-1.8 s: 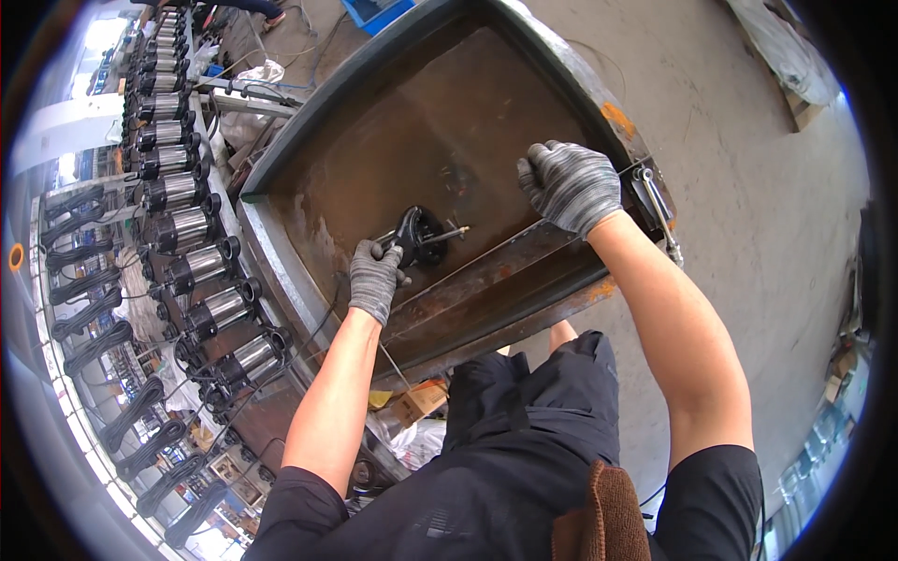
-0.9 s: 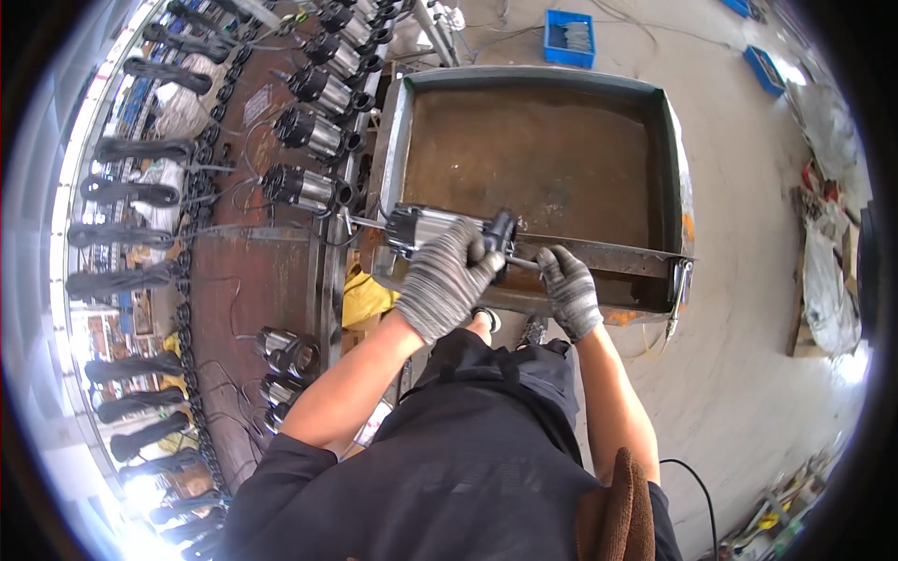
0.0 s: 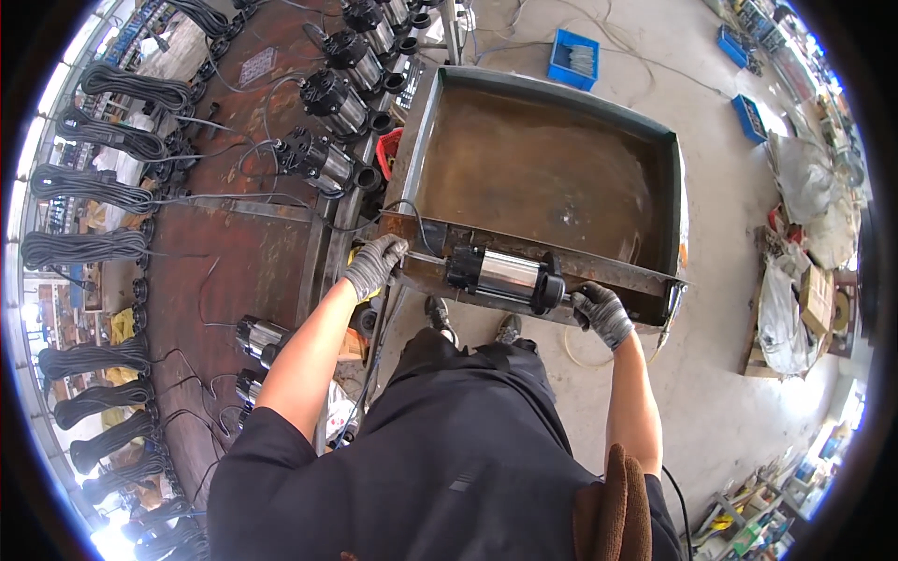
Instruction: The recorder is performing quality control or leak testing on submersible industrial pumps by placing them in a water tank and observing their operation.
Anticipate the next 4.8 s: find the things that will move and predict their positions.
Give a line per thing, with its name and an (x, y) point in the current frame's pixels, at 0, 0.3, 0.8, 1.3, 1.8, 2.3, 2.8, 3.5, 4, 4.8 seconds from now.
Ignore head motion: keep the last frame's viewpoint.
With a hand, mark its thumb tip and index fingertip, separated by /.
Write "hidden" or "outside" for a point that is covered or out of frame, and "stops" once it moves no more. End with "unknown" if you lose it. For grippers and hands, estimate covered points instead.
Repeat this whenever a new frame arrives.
black and steel submersible pump: (508, 276) (508, 278) (509, 279) (511, 279) (513, 279) (511, 279) (495, 276) (547, 284) (582, 285) (377, 284)
metal test tube fitting: (575, 299) (576, 301) (575, 301) (580, 299) (581, 302) (582, 299) (660, 311) hidden hidden hidden
metal test tube fitting: (424, 258) (425, 260) (424, 260) (428, 261) (426, 261) (411, 239) (410, 234) (419, 237) (426, 239) (426, 239)
left hand: (409, 244)/(407, 247) (408, 242)/(412, 247) (411, 247)/(410, 249) (410, 253)/(416, 245) (402, 249)/(404, 252) (390, 224)/(390, 243) (395, 223)/(392, 225) (428, 238)/(454, 268) (537, 233)/(568, 260) (201, 294)/(236, 293)
right hand: (572, 300)/(573, 302) (588, 288)/(581, 296) (578, 303)/(579, 296) (585, 293)/(583, 295) (576, 312)/(569, 289) (582, 287)/(577, 282) (676, 323)/(667, 317) (601, 287)/(605, 274) (604, 286)/(606, 277) (461, 283)/(443, 261)

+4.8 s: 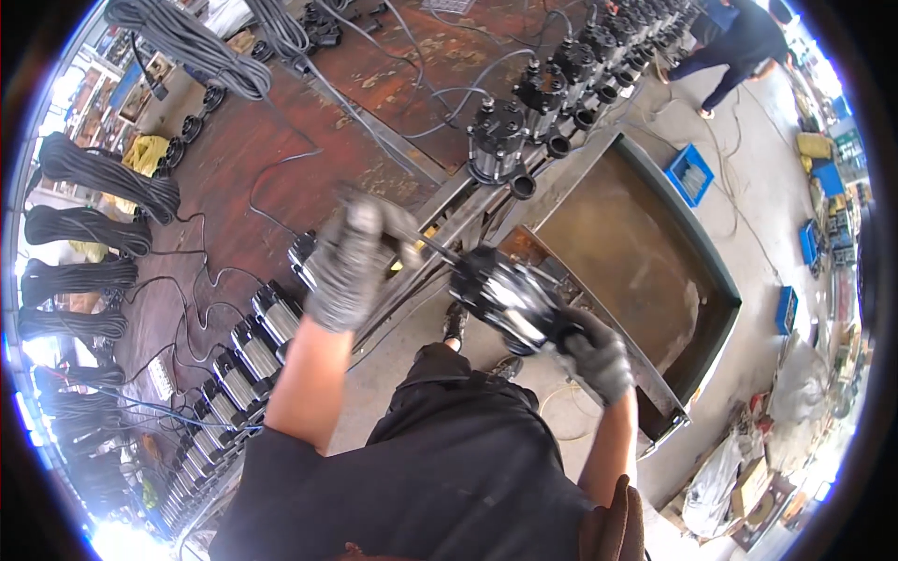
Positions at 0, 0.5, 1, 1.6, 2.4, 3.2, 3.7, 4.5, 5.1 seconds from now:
black and steel submersible pump: (508, 299) (365, 238) (354, 226) stops
black and steel submersible pump: (500, 144) (500, 144) (503, 149) (551, 309) (559, 327) stops
metal test tube fitting: hidden hidden hidden hidden hidden (626, 396) (612, 375) stops
left hand: (364, 212)/(398, 233) (305, 187)/(297, 203) (494, 83)/(506, 100) (537, 232)/(538, 272) (525, 303)/(515, 284) (550, 334)/(554, 290) (551, 334)/(546, 282) (550, 329)/(542, 284) (550, 330)/(538, 285)
right hand: (573, 339)/(567, 311) (395, 264)/(399, 255) (514, 304)/(506, 302) (588, 348)/(597, 319) (645, 379)/(642, 378) (629, 405)/(628, 400) (616, 374)/(614, 368) (626, 373)/(607, 382) (620, 366)/(604, 381)

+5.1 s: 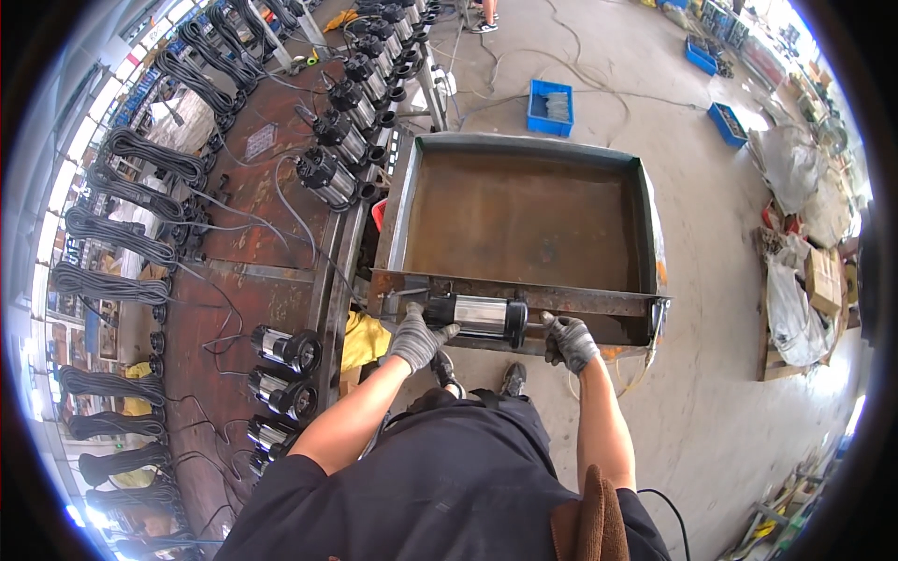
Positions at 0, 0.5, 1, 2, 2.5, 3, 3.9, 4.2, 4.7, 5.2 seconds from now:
air chuck with yellowish hose: (657, 330) (657, 330) (657, 330) (657, 330) (657, 330) (650, 332) (571, 357) (571, 357) (572, 358) (663, 330)
left hand: (455, 329)/(419, 303) (456, 328)/(425, 305) (462, 327)/(428, 305) (448, 328)/(422, 301) (438, 333)/(421, 296) (437, 329)/(421, 295) (443, 329)/(424, 301) (444, 329)/(428, 299) (445, 329)/(427, 301) (406, 317)/(395, 303)
right hand: (546, 310)/(547, 333) (551, 313)/(549, 322) (555, 319)/(554, 318) (544, 313)/(540, 321) (538, 332)/(536, 312) (644, 344)/(664, 348) (573, 322)/(567, 324) (570, 317)/(564, 321) (573, 319)/(568, 319) (663, 303)/(670, 306)

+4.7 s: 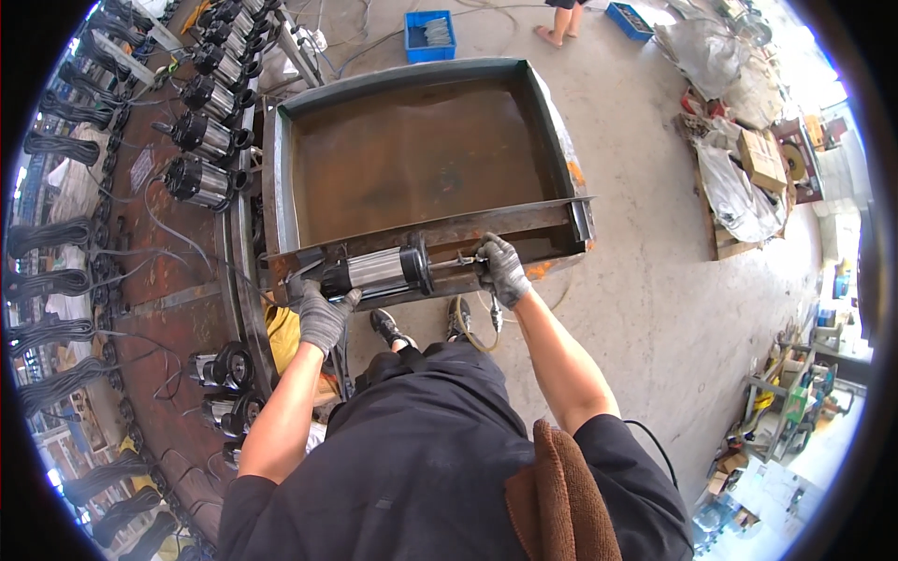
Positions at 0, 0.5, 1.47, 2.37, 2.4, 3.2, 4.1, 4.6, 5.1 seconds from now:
black and steel submersible pump: (376, 272) (388, 273) (396, 271) (399, 271) (399, 271) (395, 272) (393, 273) (391, 273) (378, 273)
metal test tube fitting: (307, 268) (310, 270) (309, 296) stops
air chuck with yellowish hose: (492, 290) (594, 233) (570, 235) stops
left hand: (355, 296)/(328, 273) (313, 298)/(298, 287) (292, 294)/(294, 291) (297, 290)/(308, 284) (299, 294)/(308, 287) (308, 296)/(314, 282) (306, 297)/(313, 281) (311, 289)/(309, 300) (310, 302)/(303, 293)
right hand: (485, 246)/(479, 248) (585, 204)/(594, 206) (404, 236)/(411, 231) (410, 233)/(415, 236) (411, 233)/(415, 236) (409, 235)/(415, 240) (409, 237)/(414, 241) (408, 236)/(415, 240) (401, 238)/(407, 239)

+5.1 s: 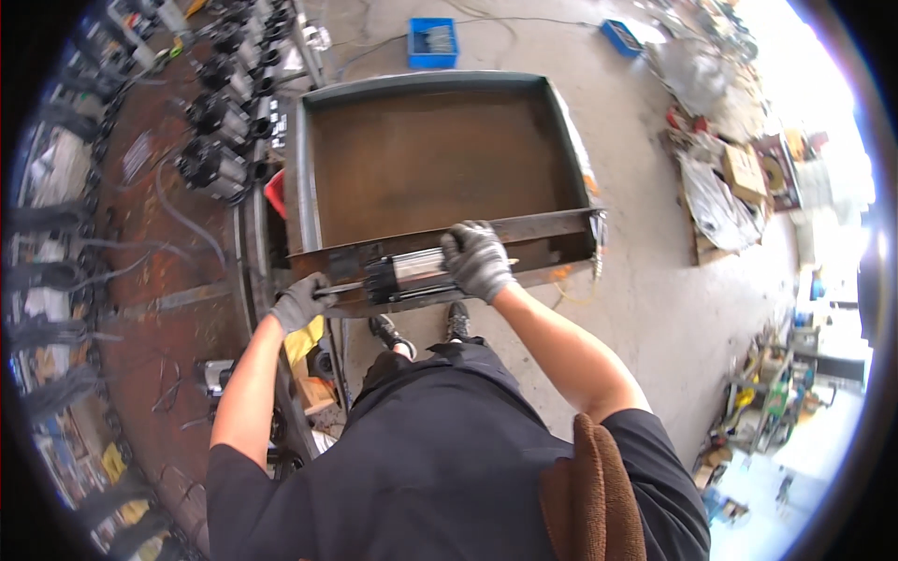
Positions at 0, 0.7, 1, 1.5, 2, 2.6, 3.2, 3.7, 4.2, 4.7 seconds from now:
air chuck with yellowish hose: (599, 241) (608, 244) (589, 206) (341, 326) (312, 326) (316, 321) (374, 315) (607, 246) (601, 233) (608, 230)
left hand: (334, 299)/(326, 290) (320, 295)/(297, 270) (361, 287)/(343, 258) (280, 285)/(298, 288) (300, 274)/(313, 287) (306, 274)/(317, 290) (336, 263)/(348, 270) (520, 258)/(530, 258) (284, 329)/(281, 321) (293, 315)/(286, 312)
right hand: (449, 236)/(453, 238) (606, 255)/(613, 260) (569, 228)/(559, 226) (419, 289)/(414, 276) (443, 250)/(447, 246) (443, 258)/(446, 249) (443, 292)/(439, 277) (609, 266)/(612, 263) (579, 239)/(585, 240) (468, 256)/(469, 255)

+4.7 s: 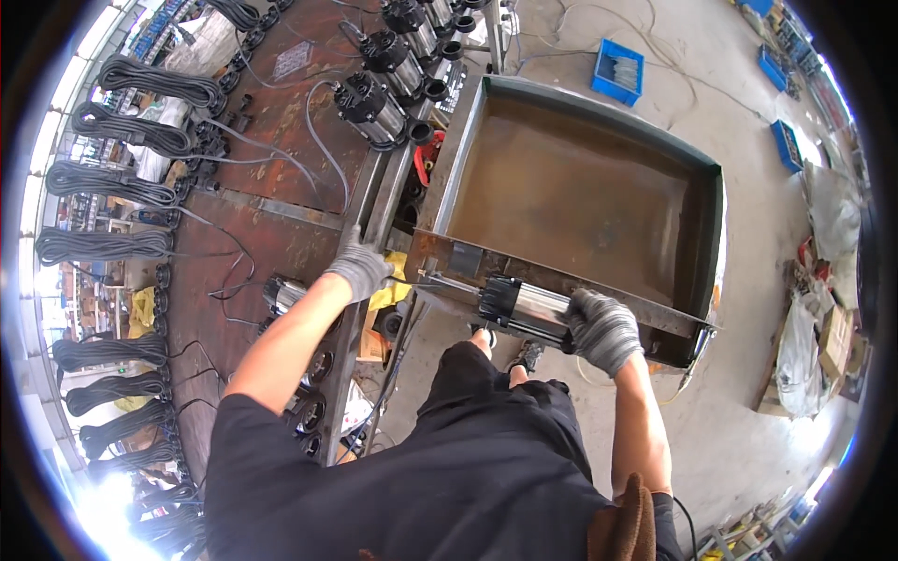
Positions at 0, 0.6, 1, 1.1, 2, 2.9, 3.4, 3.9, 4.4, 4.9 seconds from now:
black and steel submersible pump: (537, 309) (603, 228) (574, 225) (572, 226) (563, 224) (563, 224) (563, 224) (562, 223) (573, 228) (561, 233)
metal test tube fitting: (608, 338) (608, 338) (608, 338) (608, 338) (608, 338) (608, 338) (608, 338) (640, 236) (635, 247) (634, 257)
metal test tube fitting: (453, 283) (539, 210) (519, 210) (513, 208) (505, 207) (505, 207) (505, 207) (505, 206) (523, 210) (541, 214)
left hand: (386, 280)/(380, 273) (476, 227)/(478, 217) (476, 214)/(475, 211) (476, 214)/(473, 212) (467, 211)/(462, 211) (463, 210)/(457, 208) (455, 208)/(454, 202) (491, 204)/(491, 195) (592, 229)/(583, 227) (562, 232)/(555, 224)
right hand: (579, 312)/(580, 311) (634, 229)/(639, 222) (604, 228)/(609, 209) (599, 226)/(604, 207) (679, 274)/(682, 281) (678, 277)/(680, 280) stops

